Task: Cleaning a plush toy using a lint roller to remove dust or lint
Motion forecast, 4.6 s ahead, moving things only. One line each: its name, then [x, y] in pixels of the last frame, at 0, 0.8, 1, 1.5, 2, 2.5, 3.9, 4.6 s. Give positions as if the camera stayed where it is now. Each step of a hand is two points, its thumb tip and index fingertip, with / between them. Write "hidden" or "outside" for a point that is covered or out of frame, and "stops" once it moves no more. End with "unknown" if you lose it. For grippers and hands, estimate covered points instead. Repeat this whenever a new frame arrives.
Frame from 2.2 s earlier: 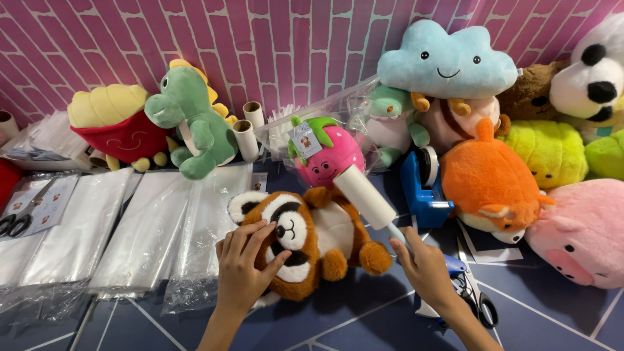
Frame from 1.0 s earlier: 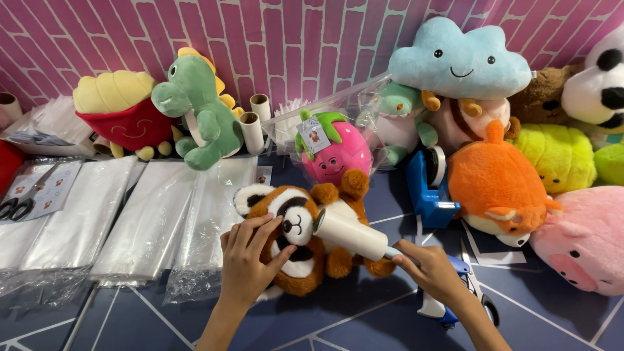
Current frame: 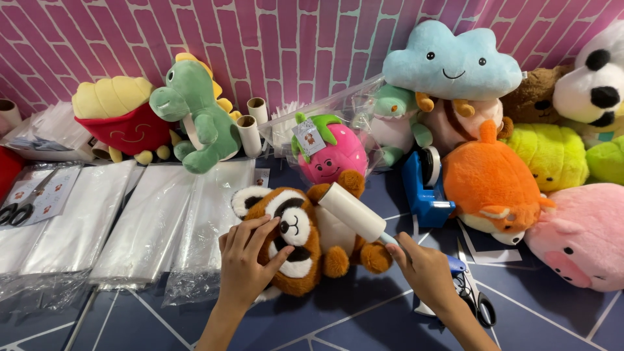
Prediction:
white lint roller with light blue handle: [357, 215] [356, 240] [358, 229] [354, 251] [349, 249] [350, 241] [365, 228] [364, 228]
right hand: [390, 249]/[403, 253] [395, 255]/[405, 262] [396, 253]/[412, 255] [393, 266]/[399, 265] [388, 263]/[397, 260] [387, 258]/[399, 254] [403, 249]/[404, 249] [401, 246]/[413, 253]

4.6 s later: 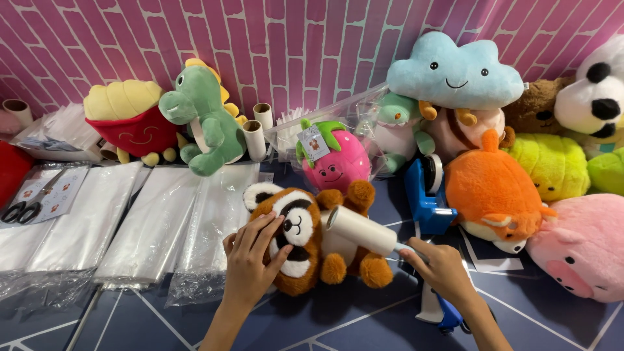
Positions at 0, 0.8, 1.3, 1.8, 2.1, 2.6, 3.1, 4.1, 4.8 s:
white lint roller with light blue handle: [367, 233] [368, 226] [369, 224] [369, 219] [368, 220] [373, 220] [360, 230] stops

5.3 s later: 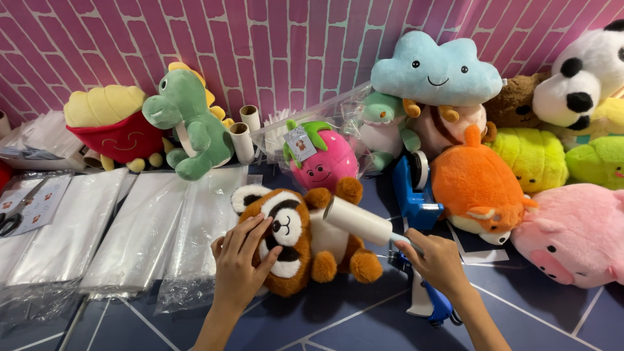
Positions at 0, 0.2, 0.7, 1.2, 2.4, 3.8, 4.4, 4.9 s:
white lint roller with light blue handle: [364, 223] [359, 222] [360, 229] [365, 219] [364, 215] [358, 237] [365, 217] [357, 221]
right hand: [399, 244]/[413, 249] [394, 244]/[407, 247] [396, 247]/[409, 254] [400, 242]/[416, 250] [396, 241]/[412, 247] [393, 251]/[408, 262] [397, 242]/[405, 250] [390, 244]/[403, 249]

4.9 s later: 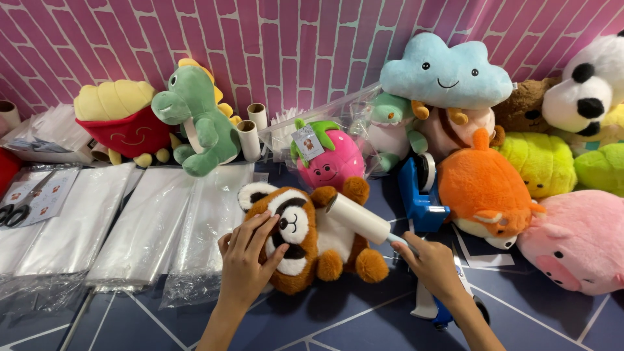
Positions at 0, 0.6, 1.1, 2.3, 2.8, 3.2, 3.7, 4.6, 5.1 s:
white lint roller with light blue handle: [363, 221] [373, 213] [361, 222] [367, 218] [362, 224] [373, 213] [363, 208] [359, 207] [367, 204]
right hand: [395, 246]/[408, 251] [405, 242]/[406, 253] [393, 245]/[405, 261] [398, 247]/[408, 250] [395, 250]/[405, 250] [401, 244]/[401, 249] [397, 247]/[393, 235] [393, 246]/[389, 235] [401, 244]/[395, 232]

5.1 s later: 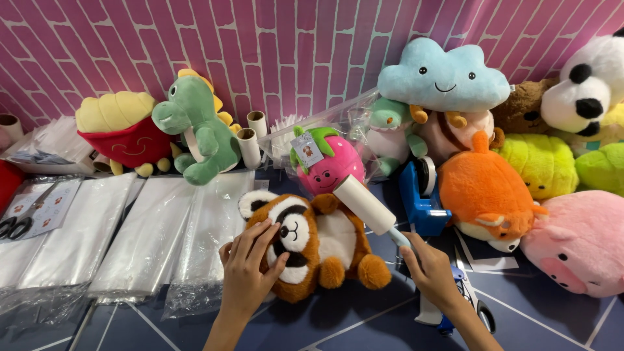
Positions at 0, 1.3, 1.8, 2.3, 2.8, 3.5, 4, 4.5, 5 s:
white lint roller with light blue handle: [369, 210] [356, 221] [365, 212] [365, 210] [360, 212] [362, 213] [371, 210] [358, 221] [356, 216]

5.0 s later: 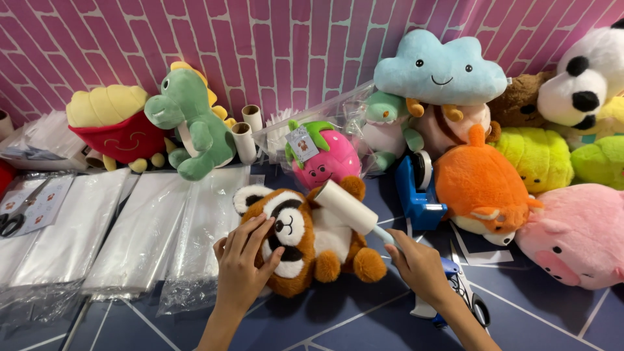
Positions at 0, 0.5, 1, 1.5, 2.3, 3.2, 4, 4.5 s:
white lint roller with light blue handle: [351, 211] [360, 203] [369, 200] [362, 206] [355, 220] [365, 214] [363, 222] [366, 220]
left hand: [280, 247]/[273, 222] [280, 247]/[272, 221] [280, 247]/[273, 221] [280, 246]/[273, 221] [280, 247]/[272, 221] [275, 245]/[270, 219] [251, 242]/[257, 227] [250, 254]/[255, 219]
right hand: [387, 247]/[385, 234] [395, 242]/[392, 230] [404, 240]/[399, 229] [397, 244]/[392, 232] [397, 249]/[391, 239] [408, 242]/[404, 233] stops

